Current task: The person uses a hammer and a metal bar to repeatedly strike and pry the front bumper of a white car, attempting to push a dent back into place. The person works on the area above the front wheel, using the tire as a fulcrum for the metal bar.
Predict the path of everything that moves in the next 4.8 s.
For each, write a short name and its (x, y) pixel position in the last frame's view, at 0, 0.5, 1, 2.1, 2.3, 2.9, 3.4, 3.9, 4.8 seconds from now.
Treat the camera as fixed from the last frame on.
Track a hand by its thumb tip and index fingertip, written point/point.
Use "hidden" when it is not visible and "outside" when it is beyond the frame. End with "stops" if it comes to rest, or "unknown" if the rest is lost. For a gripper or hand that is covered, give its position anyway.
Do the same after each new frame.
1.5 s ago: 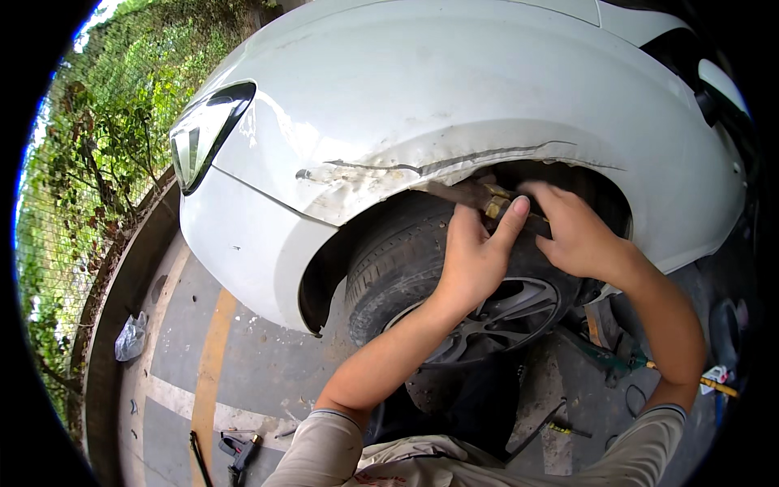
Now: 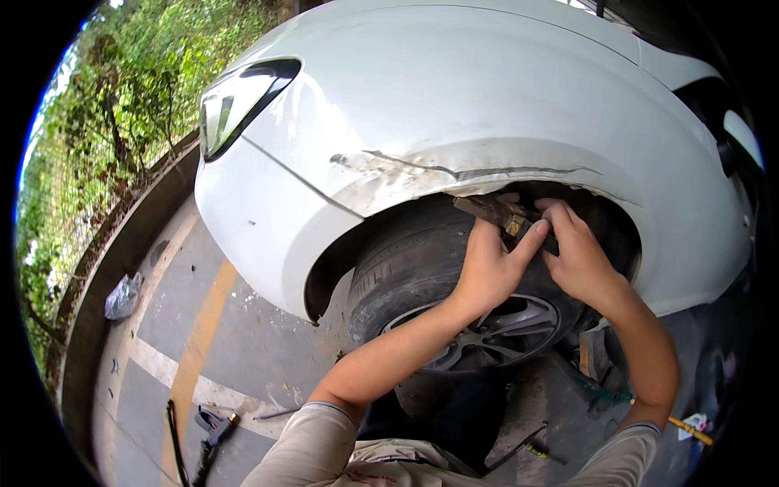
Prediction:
right hand: (546, 249)/(544, 214) (546, 244)/(549, 203) (540, 248)/(536, 211) (523, 239)/(534, 200) (527, 239)/(526, 194) (557, 256)/(550, 212) (539, 247)/(541, 216) (528, 243)/(538, 219) (529, 231)/(526, 191)

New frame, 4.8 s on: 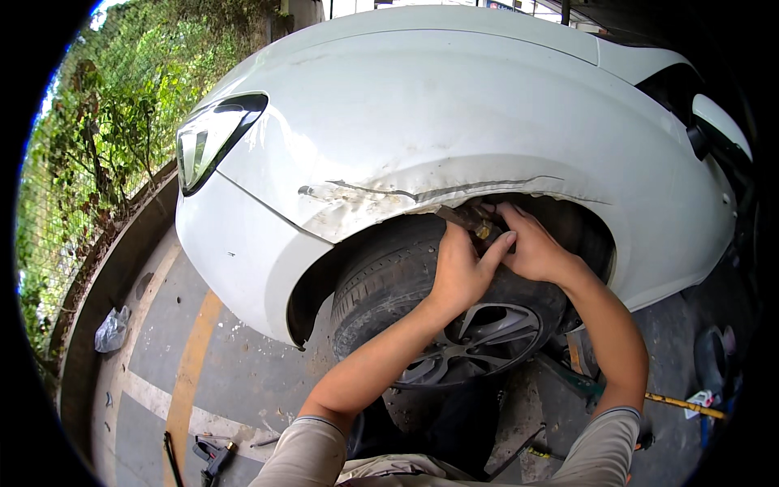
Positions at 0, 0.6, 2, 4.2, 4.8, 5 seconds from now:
rusty pliers: (477, 223) (480, 216) (476, 209) (456, 196) (425, 239) (431, 232)
left hand: (509, 238)/(486, 207) (506, 227)/(499, 209) (503, 217)/(490, 198) (390, 238)/(380, 230) (394, 253)/(383, 228) (410, 258)/(395, 228)
right hand: (499, 243)/(492, 205) (499, 213)/(504, 183) (495, 212)/(493, 183) (498, 222)/(511, 204) (483, 242)/(495, 212) (475, 246)/(483, 217)

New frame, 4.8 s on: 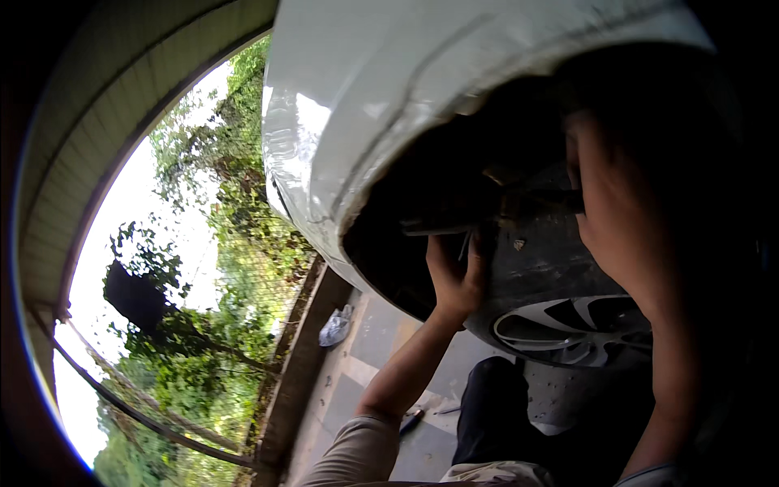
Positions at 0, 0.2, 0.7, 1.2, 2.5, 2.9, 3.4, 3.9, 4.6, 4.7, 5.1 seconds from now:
rusty pliers: (499, 209) (510, 195) (542, 168) (549, 162) (542, 180) (553, 147) (553, 124) (532, 157) (572, 115) (572, 126) (625, 163)
left hand: (478, 233)/(461, 207) (502, 233)/(474, 202) (559, 172)/(556, 156) (545, 169)/(528, 142) (570, 178)/(562, 158) (578, 140)/(574, 129) (555, 105)/(544, 97) (559, 169)/(550, 144) (593, 130)/(577, 108) (595, 138)/(580, 113) (611, 207)/(601, 174)
right hand: (589, 185)/(577, 133) (583, 192)/(570, 147) (607, 172)/(586, 141) (594, 159)/(570, 134) (605, 177)/(579, 120) (615, 149)/(597, 121) (572, 74)/(554, 53) (604, 156)/(586, 124) (620, 114)/(607, 83) (625, 129)/(615, 97) (688, 166)/(679, 131)

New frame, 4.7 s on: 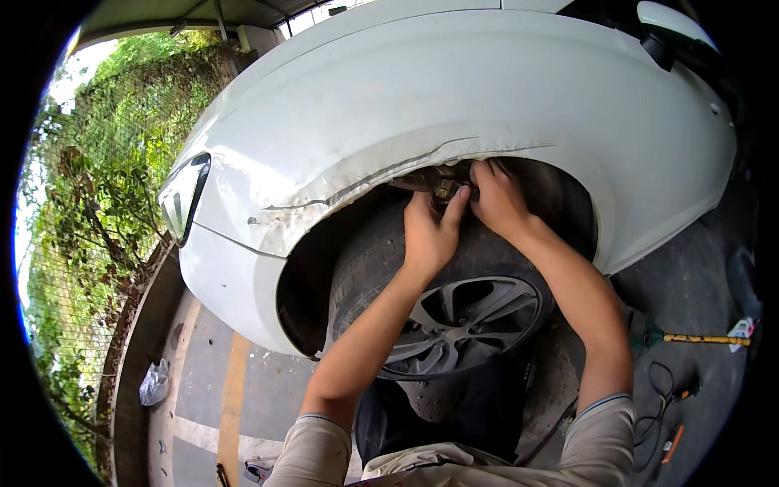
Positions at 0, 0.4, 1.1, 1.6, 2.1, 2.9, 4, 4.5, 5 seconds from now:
rusty pliers: (441, 184) (475, 206) (544, 463) stops
metal-handled hammer: hidden hidden (509, 376) (509, 376) (504, 381) (455, 223) (487, 255) (572, 353) (569, 352)
wooden-handled hammer: hidden hidden (515, 395) (515, 395) hidden hidden hidden (490, 409) (492, 384)
left hand: (463, 190)/(454, 176) (465, 231)/(458, 213) (382, 241)/(379, 232) (376, 234)/(355, 225) (403, 253)/(399, 242) (390, 262)/(381, 252) (398, 262)/(388, 251) (485, 420)/(481, 410) (478, 416)/(469, 420)
right hand: (473, 190)/(473, 171) (515, 211)/(513, 191) (530, 472)/(541, 474) (469, 424)/(477, 426) (488, 408)/(486, 413) (455, 234)/(451, 254) (471, 272)/(473, 291) (556, 412)/(554, 422) (552, 388)/(549, 394)

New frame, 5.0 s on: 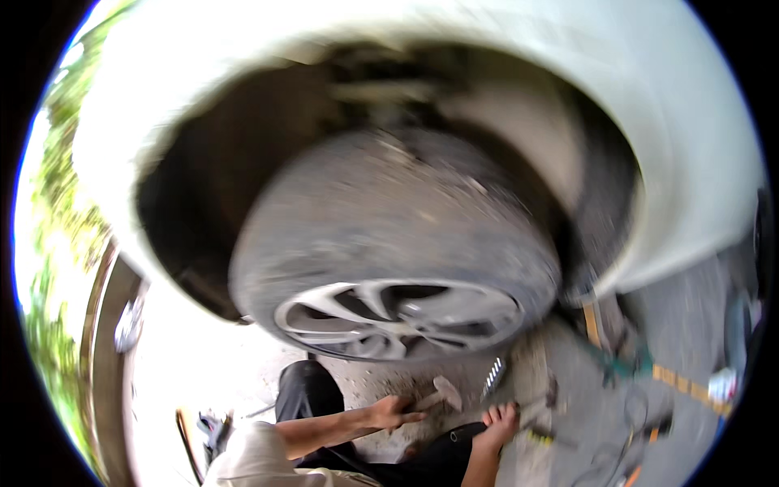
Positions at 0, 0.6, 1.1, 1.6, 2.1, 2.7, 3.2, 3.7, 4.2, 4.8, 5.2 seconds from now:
metal-handled hammer: (526, 409) (448, 391) (225, 439) outside outside outside (270, 432) (237, 474) (239, 458) (209, 370) (190, 376)
wooden-handled hammer: (426, 402) (204, 279) (254, 268) (258, 265) (232, 257) (295, 210) (262, 257) (268, 227) (267, 225) (271, 222) (259, 226)
left hand: (421, 414)/(413, 413) (237, 216)/(278, 228) (277, 149)/(277, 177) (257, 172)/(284, 163) (257, 198)/(265, 181) (312, 184)/(335, 184) (288, 195)/(292, 214) (269, 140)/(276, 158) (303, 157)/(291, 165) (320, 175)/(297, 174) (304, 179)/(286, 182)
right hand: (514, 402)/(510, 408) (462, 359)/(460, 352) (368, 432)/(377, 429) (411, 472)/(417, 468) (435, 468)/(440, 462) (380, 455)/(394, 451) (298, 402)/(322, 393) (350, 421)/(369, 414) (314, 441)/(342, 415) (290, 397)/(293, 376) (265, 370)/(283, 368)

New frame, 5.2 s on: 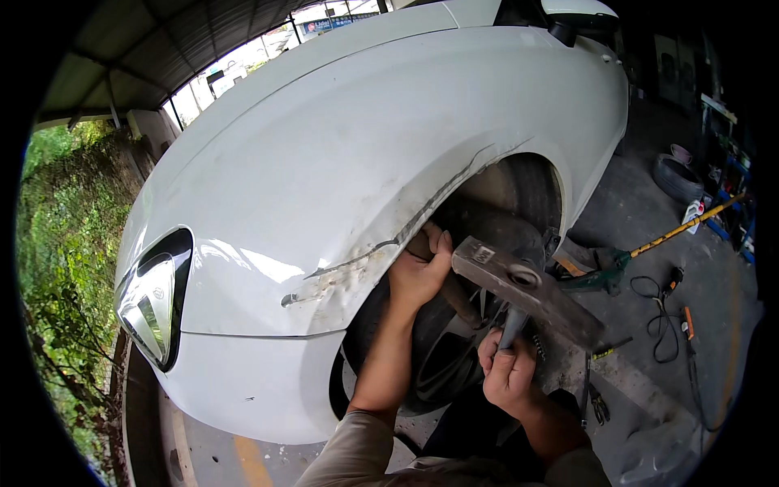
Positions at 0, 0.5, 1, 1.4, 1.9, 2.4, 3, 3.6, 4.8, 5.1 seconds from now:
metal-handled hammer: (517, 314) (539, 310) (474, 289) (473, 286) (492, 319) (455, 306) (500, 304) (490, 306) (562, 354) (573, 357)
wooden-handled hammer: (438, 268) (438, 272) (444, 282) (446, 288) (439, 288) (427, 292) (420, 306) stops
left hand: (446, 233)/(436, 239) (448, 235)/(444, 229) (448, 238)/(441, 235) (448, 240)/(443, 239) (443, 241)/(436, 242) (427, 255)/(426, 255) (429, 265)/(422, 259) (427, 260)/(422, 249) (432, 267)/(427, 261) (430, 260)/(424, 267)
right hand: (496, 342)/(489, 352) (496, 325)/(496, 326) (474, 316)/(483, 313) (471, 315)/(481, 314) (464, 325)/(478, 318) (460, 322)/(475, 315) (479, 328)/(486, 320) (476, 336)/(484, 331) (493, 343)/(496, 344) (492, 334)/(492, 340)

